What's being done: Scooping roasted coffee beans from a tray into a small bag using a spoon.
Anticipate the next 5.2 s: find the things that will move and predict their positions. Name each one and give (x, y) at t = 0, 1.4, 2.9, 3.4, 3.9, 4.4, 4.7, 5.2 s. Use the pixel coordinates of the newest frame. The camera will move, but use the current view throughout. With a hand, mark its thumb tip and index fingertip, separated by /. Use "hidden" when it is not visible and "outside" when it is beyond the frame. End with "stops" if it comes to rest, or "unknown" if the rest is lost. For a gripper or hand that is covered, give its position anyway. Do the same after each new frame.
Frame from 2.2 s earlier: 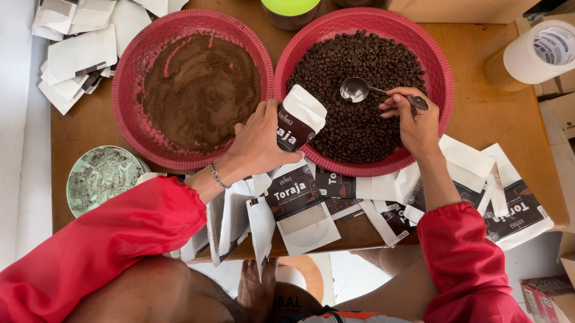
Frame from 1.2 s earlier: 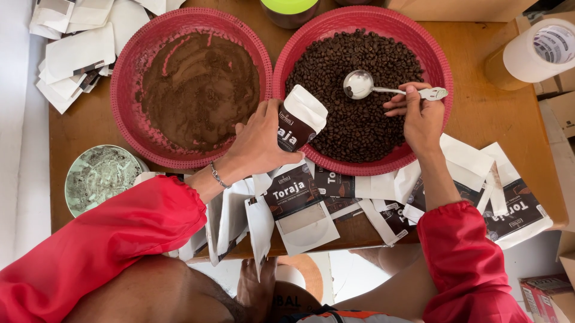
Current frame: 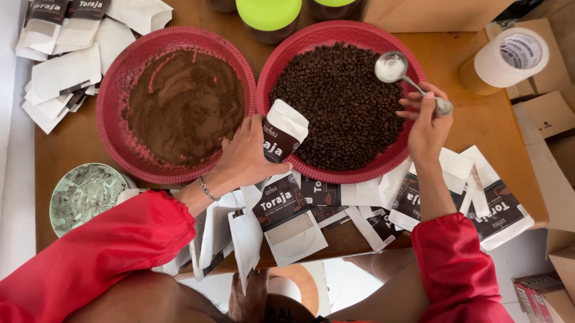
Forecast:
metal spoon: (412, 83) (377, 67) (383, 72) (390, 75) (378, 86) (385, 70) (397, 77) (347, 105)
left hand: (288, 167)/(266, 122) (280, 170)/(261, 125) (280, 172)/(262, 127) (285, 171)/(266, 125) (300, 170)/(275, 125) (294, 162)/(267, 117) (290, 167)/(266, 123) (287, 170)/(265, 125)
right hand: (433, 94)/(420, 86) (389, 91)/(389, 70) (403, 87)/(395, 74) (413, 87)/(401, 77) (415, 88)/(395, 86) (420, 79)/(401, 68) (403, 87)/(406, 69) (356, 117)/(347, 105)

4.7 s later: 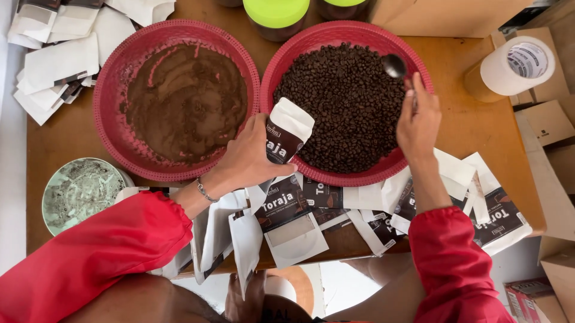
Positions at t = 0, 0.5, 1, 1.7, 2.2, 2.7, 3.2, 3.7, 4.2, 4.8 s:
metal spoon: (403, 80) (352, 106) (419, 79) (350, 97) (420, 87) (391, 104) (404, 103) (431, 113) (411, 113) (410, 110)
right hand: (409, 91)/(413, 72) (362, 119)/(353, 107) (439, 87)/(428, 77) (365, 112)/(353, 96) (454, 86)/(431, 87) (414, 90)/(398, 102) (432, 94)/(411, 100) (462, 93)/(440, 112) (434, 97)/(414, 111) (430, 96)/(414, 110)

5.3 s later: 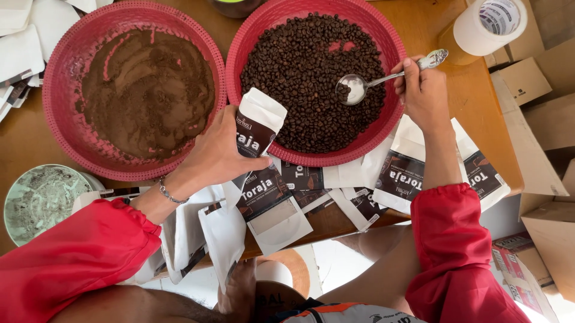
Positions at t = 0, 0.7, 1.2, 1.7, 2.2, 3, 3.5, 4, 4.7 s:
metal spoon: (387, 78) (341, 82) (404, 79) (366, 97) (381, 51) (334, 110) (332, 111) (339, 105) (338, 84)
brown and white Toraja coffee bag: (258, 124) (279, 128) (271, 125) (273, 128) (270, 127) (266, 125) (265, 126) (265, 126) (276, 128)
left hand: (271, 161)/(243, 117) (286, 168)/(262, 121) (279, 165)/(257, 113) (280, 168)/(259, 117) (279, 167)/(255, 115) (273, 165)/(249, 115) (271, 167)/(249, 116) (270, 167)/(250, 118) (284, 168)/(257, 118)
right hand: (408, 59)/(391, 77) (371, 70)/(353, 79) (422, 50)/(410, 75) (379, 83)/(363, 96) (411, 52)/(394, 49) (341, 87)/(339, 97) (338, 90)/(336, 99) (348, 88)/(343, 98) (363, 75)/(350, 83)

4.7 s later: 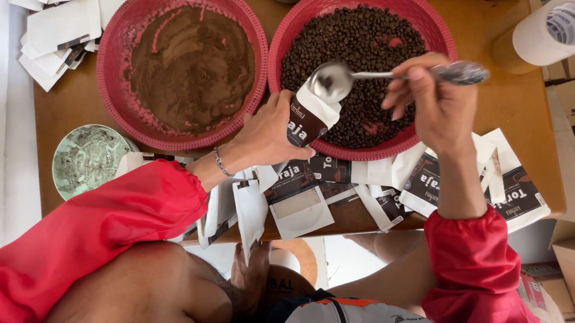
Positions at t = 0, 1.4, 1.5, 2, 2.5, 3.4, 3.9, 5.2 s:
metal spoon: (385, 75) (391, 91) (397, 79) (419, 65) (408, 94) (391, 80) (418, 99) (406, 102)
brown and white Toraja coffee bag: (311, 115) (303, 114) (303, 115) (302, 115) (302, 116) (301, 117) stops
left hand: (314, 155)/(294, 103) (304, 157)/(287, 104) stops
right hand: (413, 68)/(397, 75) (405, 78)/(390, 87) (408, 69)/(392, 77) (451, 51)/(429, 60) (430, 59)/(417, 85) (407, 64)/(400, 74) (435, 67)/(426, 92) (420, 74)/(411, 97)

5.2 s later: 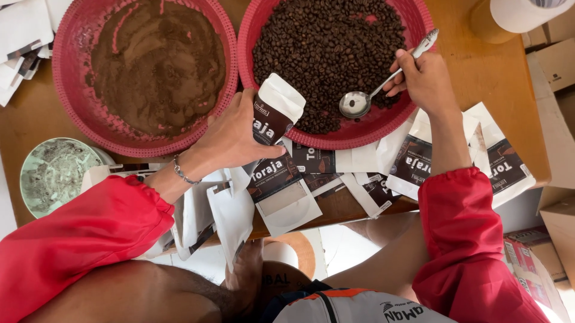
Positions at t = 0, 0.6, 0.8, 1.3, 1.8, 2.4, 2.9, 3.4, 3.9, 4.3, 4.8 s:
metal spoon: (386, 82) (382, 83) (379, 80) (379, 81) (377, 83) (376, 83) (384, 78) (370, 83) (372, 78) (382, 78) (381, 83)
right hand: (398, 51)/(391, 76) (392, 52)/(386, 79) (392, 51)/(383, 78) (388, 53)/(383, 79) (382, 52)/(380, 76) (380, 53)/(380, 78) (394, 47)/(389, 71) (378, 51)/(375, 76) (381, 52)/(376, 76) (391, 48)/(388, 71) (389, 50)/(387, 75)

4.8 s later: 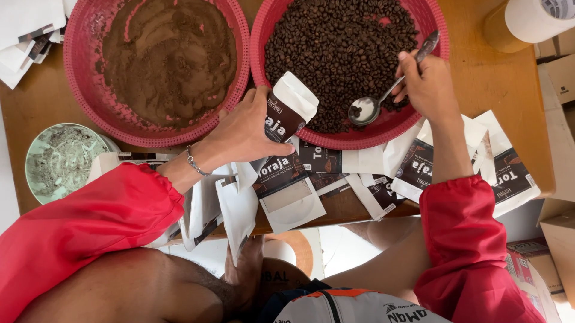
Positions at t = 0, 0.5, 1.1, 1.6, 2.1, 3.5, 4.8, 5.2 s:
metal spoon: (393, 86) (381, 87) (375, 85) (383, 80) (372, 62) (425, 41) (384, 50) (375, 57)
brown and white Toraja coffee bag: (289, 109) (288, 109) (288, 109) (287, 108) (295, 108) (289, 98) (266, 110) (275, 110)
left hand: (294, 152)/(269, 106) (292, 150)/(270, 103) (294, 151)/(269, 105) (292, 151)/(269, 103) (300, 150)/(275, 100) (300, 144)/(271, 82) (282, 158)/(250, 91) (289, 155)/(257, 89)
right hand: (402, 54)/(398, 78) (389, 56)/(386, 82) (381, 57)/(380, 80) (396, 52)/(389, 76) (405, 39)/(386, 57) (456, 39)/(435, 41) (402, 67)/(388, 59) (396, 61)/(382, 59)

